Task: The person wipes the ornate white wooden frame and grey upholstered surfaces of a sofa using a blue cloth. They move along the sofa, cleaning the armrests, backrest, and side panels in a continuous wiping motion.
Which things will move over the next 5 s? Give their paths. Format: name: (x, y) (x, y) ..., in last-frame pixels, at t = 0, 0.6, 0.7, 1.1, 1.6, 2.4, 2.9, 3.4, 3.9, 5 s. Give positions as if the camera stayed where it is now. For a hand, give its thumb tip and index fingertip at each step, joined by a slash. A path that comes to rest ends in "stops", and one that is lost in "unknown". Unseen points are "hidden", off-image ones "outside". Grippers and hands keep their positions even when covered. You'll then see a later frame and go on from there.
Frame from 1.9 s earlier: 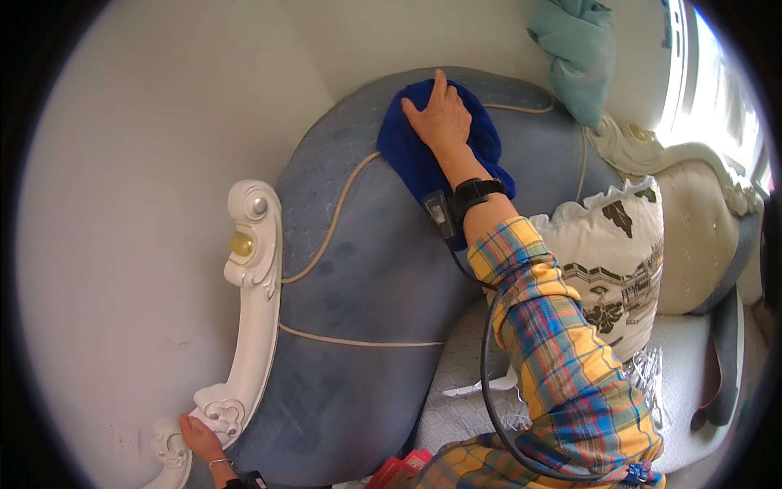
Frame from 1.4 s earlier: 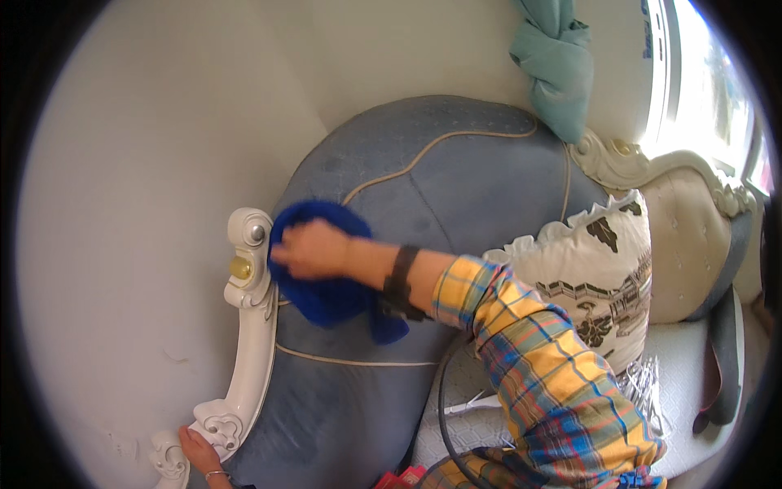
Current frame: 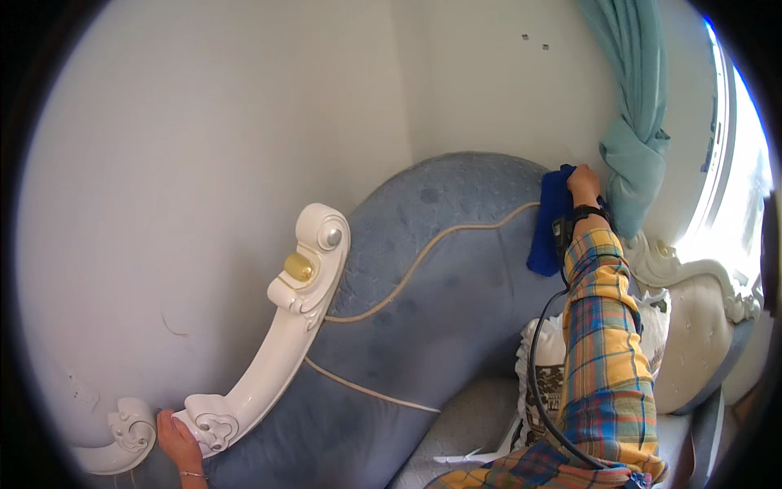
blue cloth: (552, 218) (365, 213) (353, 202) (373, 205) (386, 285) (327, 229) (273, 344) (274, 392) (286, 345) (219, 426)
left hand: (174, 418)/(171, 415) (179, 419)/(177, 417) (179, 418)/(177, 416) (180, 415)/(178, 414) (180, 411)/(178, 411) (185, 411)/(184, 412) (186, 410)/(183, 410) (182, 407)/(150, 386) (184, 405)/(151, 385) unknown
right hand: (573, 174)/(581, 170) (323, 223)/(315, 220) (324, 214)/(319, 212) (347, 191)/(357, 181) (331, 300)/(344, 285) (279, 252)/(284, 236) (226, 375)/(230, 362) (220, 382)/(231, 380) (230, 379)/(236, 372) (211, 471)/(206, 464)

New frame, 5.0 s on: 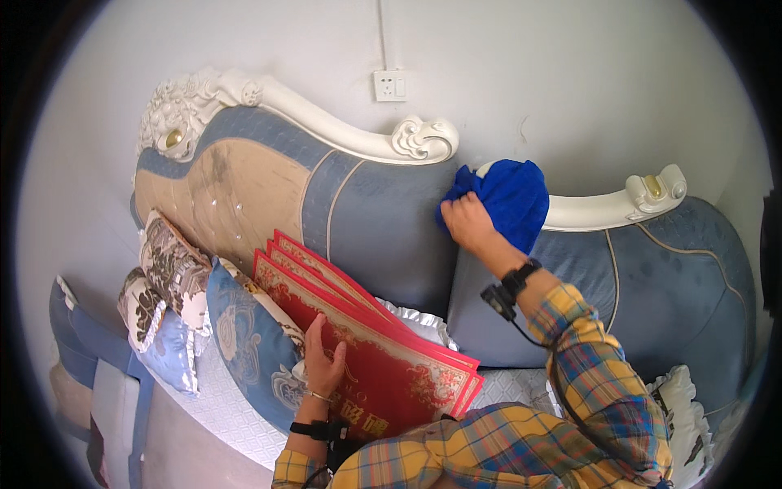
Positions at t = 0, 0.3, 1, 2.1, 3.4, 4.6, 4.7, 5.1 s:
blue cloth: (503, 204) (454, 333) (347, 269) (403, 207) (409, 236) (404, 145) (407, 142) (413, 144)
left hand: (342, 343)/(321, 315) (362, 350)/(353, 325) (328, 253)/(340, 243) (411, 250)/(409, 218) (389, 166)/(378, 161) (408, 126)/(395, 110) (411, 134)/(395, 115) (437, 120)/(402, 111)
right hand: (449, 221)/(451, 214) (442, 341)/(445, 338) (516, 257)/(516, 245) (548, 249)/(557, 240) stops

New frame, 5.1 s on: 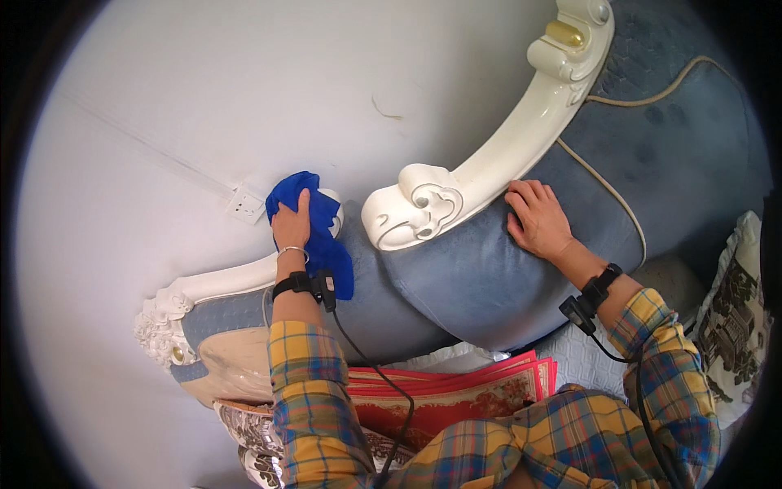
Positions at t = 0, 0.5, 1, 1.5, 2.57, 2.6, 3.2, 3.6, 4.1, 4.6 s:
blue cloth: (313, 226) (297, 271) (294, 265) (289, 266) (409, 319) (420, 329) (594, 211) hidden (519, 234) hidden
left hand: (306, 191)/(280, 206) (262, 295)/(273, 278) (305, 270)/(304, 272) (296, 254)/(297, 258) (416, 328)/(417, 341) (428, 337)/(427, 351) (532, 249)/(538, 229) (484, 251)/(471, 217) (477, 252)/(469, 220) (468, 254)/(464, 226)
right hand: (514, 217)/(510, 199) (513, 214)/(510, 197) (522, 214)/(516, 197) (523, 211)/(518, 194) (492, 216)/(492, 194) (491, 215)/(492, 193) (621, 224)/(614, 167) unknown

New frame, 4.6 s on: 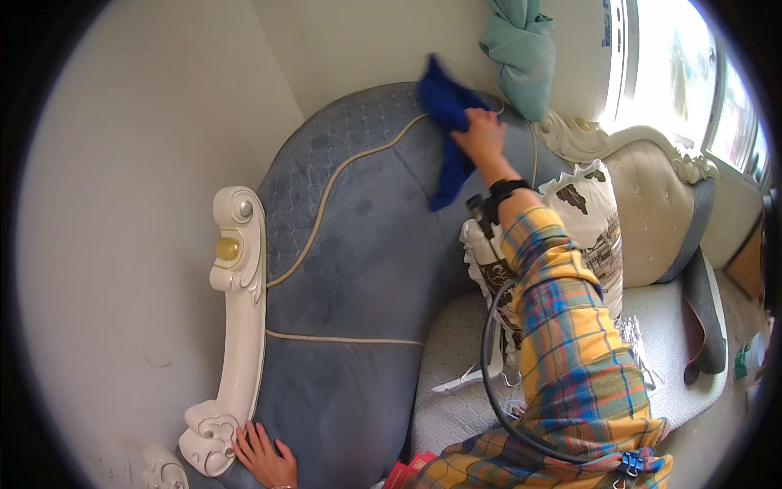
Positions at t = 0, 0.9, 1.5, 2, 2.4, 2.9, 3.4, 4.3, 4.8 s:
blue cloth: (450, 122) (437, 111) (388, 324) (505, 442) (650, 426) (699, 463) hidden hidden hidden
left hand: (275, 445)/(256, 428) (275, 442)/(256, 425) (264, 426)/(248, 409) (261, 421)/(243, 408) (268, 423)/(249, 411) (514, 482)/(506, 473) outside (579, 465)/(575, 467) (593, 430)/(589, 436)
right hand: (451, 133)/(462, 113) (434, 116)/(437, 110) (371, 352)/(369, 326) (512, 452)/(489, 433) (654, 430)/(639, 414) unknown

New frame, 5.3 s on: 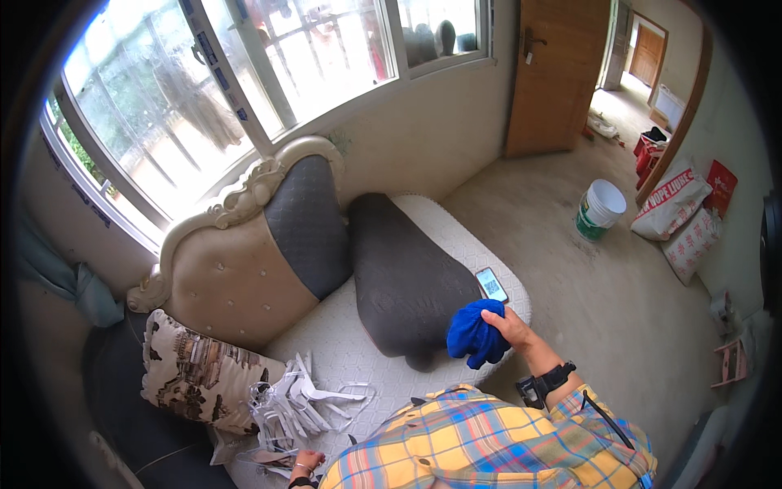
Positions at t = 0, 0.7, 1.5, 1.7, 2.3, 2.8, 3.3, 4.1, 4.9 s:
blue cloth: (477, 333) (342, 330) (307, 341) (336, 323) (348, 320) (332, 325) (282, 333) (240, 361) (179, 324)
ruffled cushion with brown landscape print: (208, 377) (208, 377) (197, 366) (218, 354) (202, 440) (266, 456) (256, 459) stops
left hand: (322, 455)/(323, 459) (319, 323)/(356, 324) (230, 350)/(227, 342) (229, 355)/(226, 346) (198, 452)/(184, 440) (316, 473)/(312, 480) (303, 376)/(315, 376) (218, 361)/(229, 349) (172, 300)/(177, 311)
right hand: (483, 314)/(472, 314) (344, 336)/(338, 317) (302, 336)/(305, 327) (328, 318)/(338, 312) (346, 301)/(349, 302) (330, 304)/(337, 308) (271, 313)/(281, 312) (224, 306)/(220, 298) (277, 211)/(277, 210)

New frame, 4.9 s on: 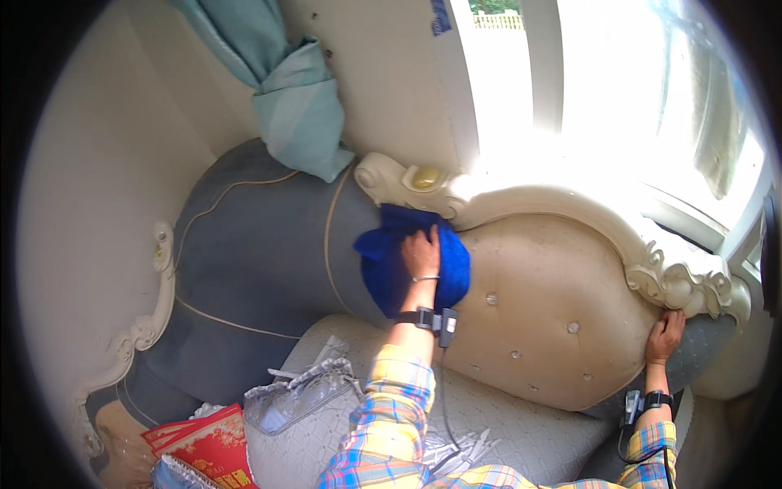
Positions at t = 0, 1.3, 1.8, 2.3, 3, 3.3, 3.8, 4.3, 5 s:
blue cloth: (411, 262) (392, 202) (398, 185) (398, 211) (397, 252) (408, 212) (405, 210) (412, 189) (427, 208)
left hand: (433, 227)/(423, 241) (394, 192)/(385, 180) (401, 174)/(394, 168) unknown
right hand: (664, 321)/(665, 320) (658, 324)/(661, 320) (648, 323)/(655, 319) (640, 318)/(650, 311) (656, 321)/(660, 319) stops

